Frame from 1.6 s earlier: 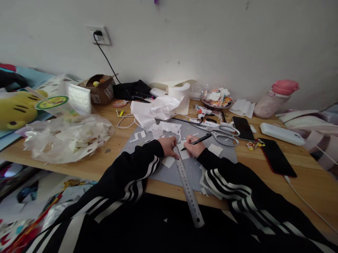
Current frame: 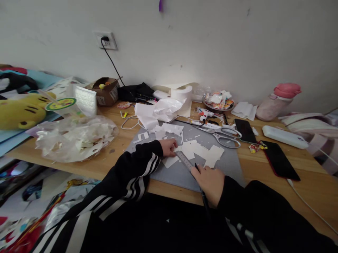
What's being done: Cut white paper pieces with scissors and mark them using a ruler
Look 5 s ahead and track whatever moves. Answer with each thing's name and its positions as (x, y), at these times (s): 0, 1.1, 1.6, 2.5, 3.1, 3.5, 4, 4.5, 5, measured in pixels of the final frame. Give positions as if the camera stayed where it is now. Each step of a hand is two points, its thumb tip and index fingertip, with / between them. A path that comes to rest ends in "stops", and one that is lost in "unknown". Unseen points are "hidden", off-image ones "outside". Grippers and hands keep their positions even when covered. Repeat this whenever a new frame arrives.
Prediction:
steel ruler: (196, 174) (200, 172) (204, 176) (209, 163) stops
black pen: (203, 191) (201, 185) (204, 184) (210, 172) (211, 171) (200, 178) stops
left hand: (174, 156)/(176, 149) (176, 148)/(176, 148) (178, 150)/(175, 147) (179, 153)/(173, 151) (179, 165)/(174, 151) stops
right hand: (201, 172)/(192, 171) (204, 175)/(198, 171) (209, 178)/(202, 173) (213, 166)/(206, 159) (213, 167)/(205, 162) (192, 167)/(192, 168) (194, 166)/(191, 169) (195, 167)/(191, 169) (196, 168)/(189, 168)

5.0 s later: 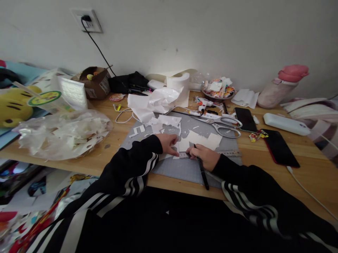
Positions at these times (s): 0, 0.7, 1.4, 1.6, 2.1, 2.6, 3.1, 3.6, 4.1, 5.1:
black pen: (202, 168) (205, 163) (203, 162) (210, 151) (201, 142) (198, 144) (198, 144) (203, 145) (208, 143) (217, 137)
right hand: (196, 159)/(189, 160) (199, 160)/(198, 154) (200, 158)/(197, 153) (195, 144)/(193, 145) (185, 143)/(190, 145) (181, 146)/(189, 147) (183, 147)/(189, 148) (188, 146)/(194, 148) (193, 145)/(199, 148) (200, 134)/(201, 137)

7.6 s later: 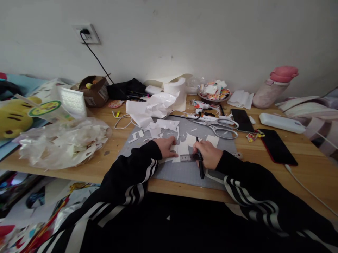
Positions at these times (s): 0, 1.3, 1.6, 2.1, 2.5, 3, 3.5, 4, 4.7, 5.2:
black pen: (200, 159) (199, 153) (200, 153) (200, 153) (199, 153) (199, 152) (203, 137) (196, 141) stops
right hand: (201, 161)/(195, 154) (196, 154)/(194, 148) (197, 154)/(195, 148) (197, 154)/(195, 148) (196, 154)/(195, 148) (195, 154)/(195, 147) (188, 133)/(187, 137) (183, 141)/(189, 142) stops

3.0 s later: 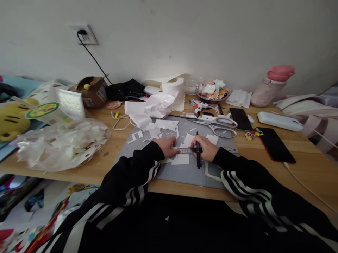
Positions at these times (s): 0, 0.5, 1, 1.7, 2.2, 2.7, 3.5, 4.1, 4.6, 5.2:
black pen: (198, 152) (202, 137) (195, 140) (194, 140) (194, 141) (196, 140) (199, 141) (203, 140) (204, 139) (207, 137)
right hand: (195, 154)/(195, 147) (187, 133)/(186, 137) (182, 141)/(188, 142) (182, 141)/(187, 143) (183, 142)/(188, 143) (184, 141)/(189, 143) (188, 142)/(192, 143) (192, 141)/(195, 143) (193, 141)/(197, 142) (194, 137)/(198, 139)

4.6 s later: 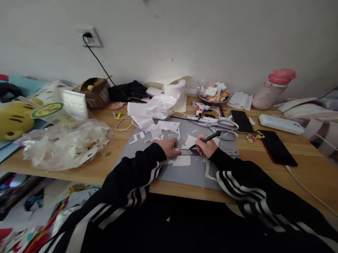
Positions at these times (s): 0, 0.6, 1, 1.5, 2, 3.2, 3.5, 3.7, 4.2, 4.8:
steel ruler: (208, 153) (208, 152) (209, 152) (209, 153) (210, 149) (200, 160) (193, 174) (193, 173) (189, 171) (185, 170)
black pen: (205, 141) (208, 138) (207, 149) (205, 153) (215, 146) (212, 141) (204, 149) (205, 148) (200, 150) (205, 148)
left hand: (181, 153)/(175, 148) (181, 153)/(175, 148) (181, 152)/(176, 148) (178, 147)/(175, 147) (178, 147)/(175, 148) (183, 141)/(181, 140) (183, 141)/(184, 132) (182, 145)/(184, 135) (188, 155)/(188, 133) (188, 168)/(188, 138)
right hand: (195, 142)/(199, 144) (196, 139)/(200, 140) (196, 150)/(198, 149) (201, 156)/(197, 151) (204, 151)/(204, 143) (197, 141)/(202, 137) (188, 149)/(194, 145) (188, 149)/(193, 145) (188, 153)/(191, 147) (192, 143)/(193, 140)

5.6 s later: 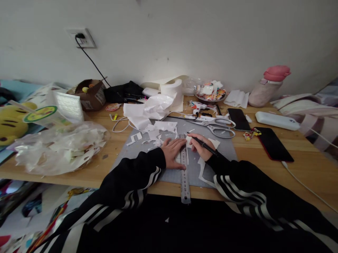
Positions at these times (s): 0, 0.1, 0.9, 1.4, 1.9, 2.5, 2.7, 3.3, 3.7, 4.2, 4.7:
steel ruler: (184, 169) (185, 169) (185, 168) (185, 168) (185, 168) (185, 168) (185, 168) (182, 168) (180, 168) (178, 168) (172, 167)
black pen: (203, 144) (206, 142) (204, 138) (202, 138) (202, 139) (199, 146) (199, 145) (207, 136) (201, 147) (197, 148) (198, 148)
left hand: (187, 171)/(187, 141) (187, 171)/(187, 141) (187, 168)/(188, 143) (187, 169)/(188, 143) (187, 169)/(188, 143) (186, 171)/(189, 143) (186, 170)/(189, 143) (184, 169)/(186, 141) (184, 167)/(184, 139) (181, 167)/(181, 139) (180, 161)/(179, 139)
right hand: (192, 139)/(187, 135) (193, 137)/(188, 135) (192, 140)/(195, 141) (191, 142)/(193, 143) (191, 143)/(193, 144) (189, 150)/(191, 152) (189, 151)/(191, 153) (195, 137)/(196, 140) (189, 142)/(186, 142) (190, 143)/(188, 144) (192, 143)/(189, 143)

